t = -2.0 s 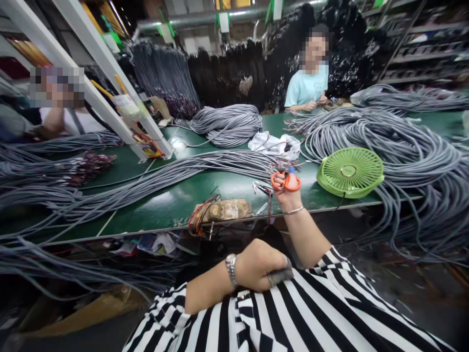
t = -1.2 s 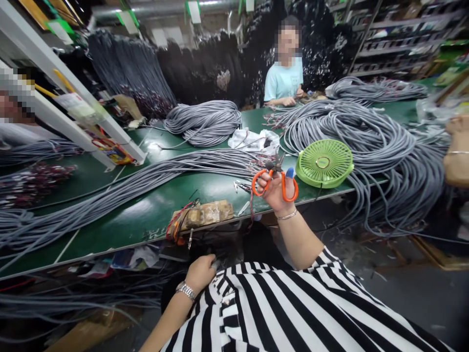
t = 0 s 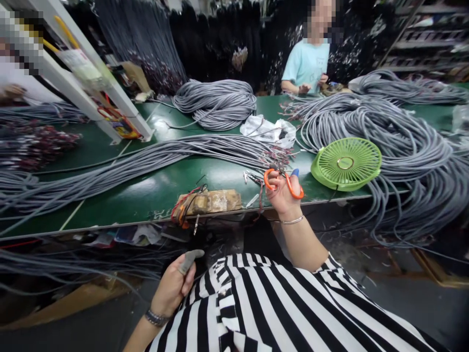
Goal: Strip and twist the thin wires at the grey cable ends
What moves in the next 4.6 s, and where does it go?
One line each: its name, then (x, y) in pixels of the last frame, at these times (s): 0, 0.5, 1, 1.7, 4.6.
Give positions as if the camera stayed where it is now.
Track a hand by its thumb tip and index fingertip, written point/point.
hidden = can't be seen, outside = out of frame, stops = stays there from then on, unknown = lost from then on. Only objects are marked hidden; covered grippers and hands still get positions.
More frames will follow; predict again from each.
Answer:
orange-handled scissors: (284, 180) (275, 184) (276, 186) (273, 189) (265, 149)
left hand: (196, 255)/(200, 254) (219, 242)/(224, 240) (232, 226)/(234, 233) (237, 221)/(238, 219) unknown
right hand: (292, 169)/(280, 169) (279, 172)/(269, 175) (277, 173)/(272, 178) (273, 181)/(270, 183) (272, 156)/(261, 147)

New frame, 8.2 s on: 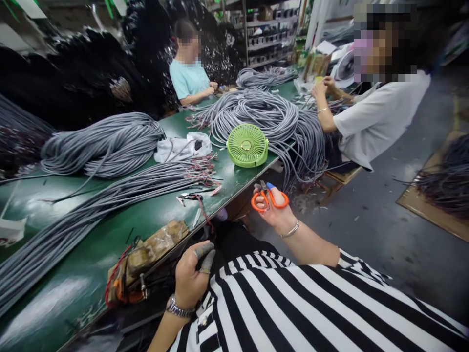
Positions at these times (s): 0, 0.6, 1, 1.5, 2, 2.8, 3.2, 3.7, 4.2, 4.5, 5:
orange-handled scissors: (267, 198) (264, 205) (259, 206) (273, 197) (316, 176) (324, 182) (304, 182) (249, 218) (237, 233) (240, 232) (241, 235)
left hand: (210, 255)/(211, 248) (245, 238)/(252, 224) (236, 250)/(249, 231) (237, 250)/(248, 232) (237, 250)/(249, 241) (247, 243)/(248, 235) (231, 228)/(226, 220) (207, 219)/(209, 220) (205, 224)/(203, 220) (207, 225)/(205, 220) (213, 228)/(210, 218)
right hand: (267, 185)/(261, 186) (267, 193)/(262, 195) (261, 195)/(254, 196) (278, 185)/(268, 185) (327, 174)/(315, 163) (335, 180)/(324, 170) (314, 177)/(303, 172) (244, 208)/(246, 223) (227, 231)/(238, 240) (231, 233)/(239, 242) (232, 236)/(241, 244)

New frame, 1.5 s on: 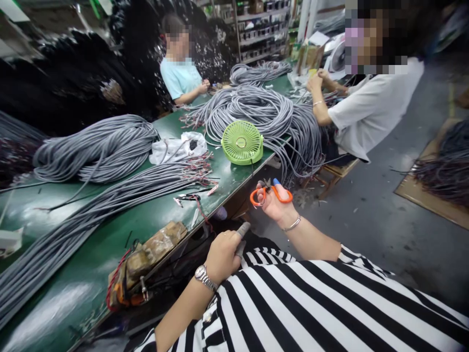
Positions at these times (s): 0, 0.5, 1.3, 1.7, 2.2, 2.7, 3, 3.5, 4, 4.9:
orange-handled scissors: (270, 194) (312, 170) (321, 175) (301, 177) (246, 215) (235, 231) (238, 230) (239, 233) (234, 231) (235, 214)
left hand: (236, 248)/(246, 229) (236, 248)/(248, 239) (245, 240)/(246, 233) (229, 226)/(224, 218) (204, 219)/(207, 220) (202, 224)/(201, 220) (205, 224)/(203, 220) (211, 227)/(208, 217) (210, 220)/(204, 211) (228, 224)/(230, 230)
right hand: (274, 181)/(264, 181) (323, 167)/(311, 156) (332, 173)/(320, 163) (311, 171)/(299, 166) (241, 205)/(244, 220) (225, 229)/(237, 238) (229, 231)/(238, 239) (230, 234)/(239, 242) (229, 219)/(233, 238) (233, 196)/(229, 219)

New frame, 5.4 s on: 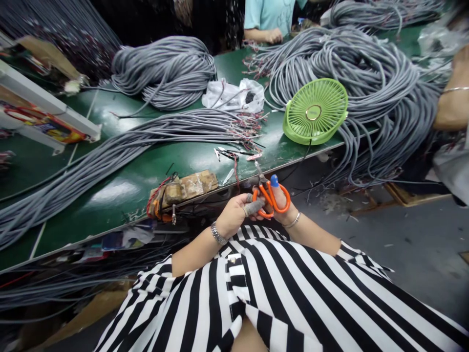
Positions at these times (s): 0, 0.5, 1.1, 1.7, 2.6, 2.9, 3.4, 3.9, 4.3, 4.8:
orange-handled scissors: (268, 195) (245, 190) (202, 216) (206, 244) (208, 236) (209, 242) (259, 150) (254, 153) stops
small pink clip: (218, 154) (218, 154) (218, 154) (218, 154) (218, 154) (218, 154) (218, 154) (208, 160) (196, 166) (204, 215)
left hand: (263, 201)/(261, 207) (241, 204)/(241, 201) (189, 227)/(195, 225) (193, 242)/(196, 253) (177, 225)/(188, 220) (186, 228)/(189, 229) (156, 244)/(162, 244) (162, 244)/(170, 242) (164, 240)/(174, 239) (181, 218)/(188, 227)
right hand: (274, 174)/(255, 194) (271, 182)/(253, 190) (217, 210)/(209, 205) (217, 232)/(219, 241) (215, 231)/(213, 234) (216, 237)/(209, 237) (262, 157)/(266, 150) (210, 155)/(216, 152) (192, 172)/(197, 170) (200, 221)/(203, 219)

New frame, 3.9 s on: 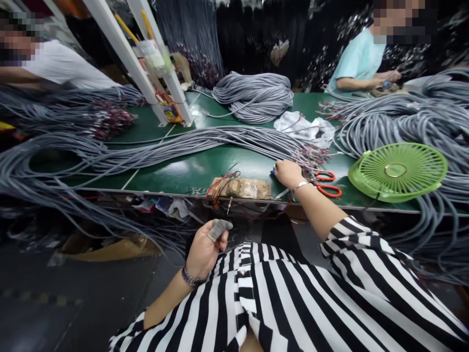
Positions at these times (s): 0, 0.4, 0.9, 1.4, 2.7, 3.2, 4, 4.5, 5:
small pink clip: (270, 173) (265, 175) (259, 218) (252, 225) (252, 224) (252, 229) (254, 223) (253, 222) (256, 228)
left hand: (225, 224)/(227, 227) (229, 223)/(230, 226) (246, 211)/(244, 222) (249, 214)/(247, 226) (249, 224)/(248, 230) (249, 225)/(246, 235) (250, 220)/(252, 229) (249, 218)/(252, 229) (255, 222)/(253, 234)
right hand: (274, 169)/(278, 169) (264, 178)/(265, 178) (260, 221)/(261, 221) (258, 225)/(262, 225) (257, 223)/(256, 219) (257, 229)/(268, 235) (259, 221)/(268, 229) (258, 221)/(262, 232) (264, 228)/(273, 233)

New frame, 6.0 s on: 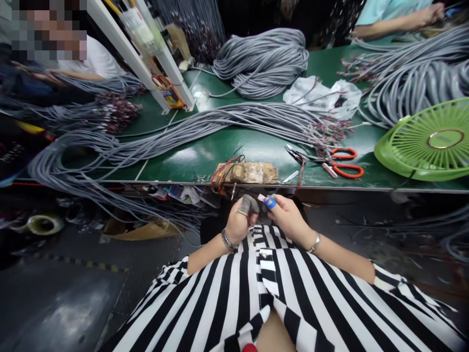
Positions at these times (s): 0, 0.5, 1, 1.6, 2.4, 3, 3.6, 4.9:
small pink clip: (262, 198) (262, 200) (258, 208) (265, 201) (264, 206) (258, 208) (257, 214) (263, 217)
small pink clip: (330, 170) (330, 170) (330, 170) (330, 170) (304, 182) (280, 194) (263, 218) (267, 217)
left hand: (247, 196)/(255, 210) (249, 195)/(257, 205) (249, 198)/(257, 212) (263, 200)/(261, 199) (263, 205)/(258, 201) (259, 213)/(254, 204) (262, 221)/(260, 211) (261, 220)/(265, 212)
right hand: (264, 198)/(271, 208) (265, 201)/(270, 210) (274, 207)/(265, 203) (270, 206)/(271, 205) (324, 173)/(322, 167) (288, 194)/(286, 188) (271, 218)/(268, 216) (272, 219)/(272, 214)

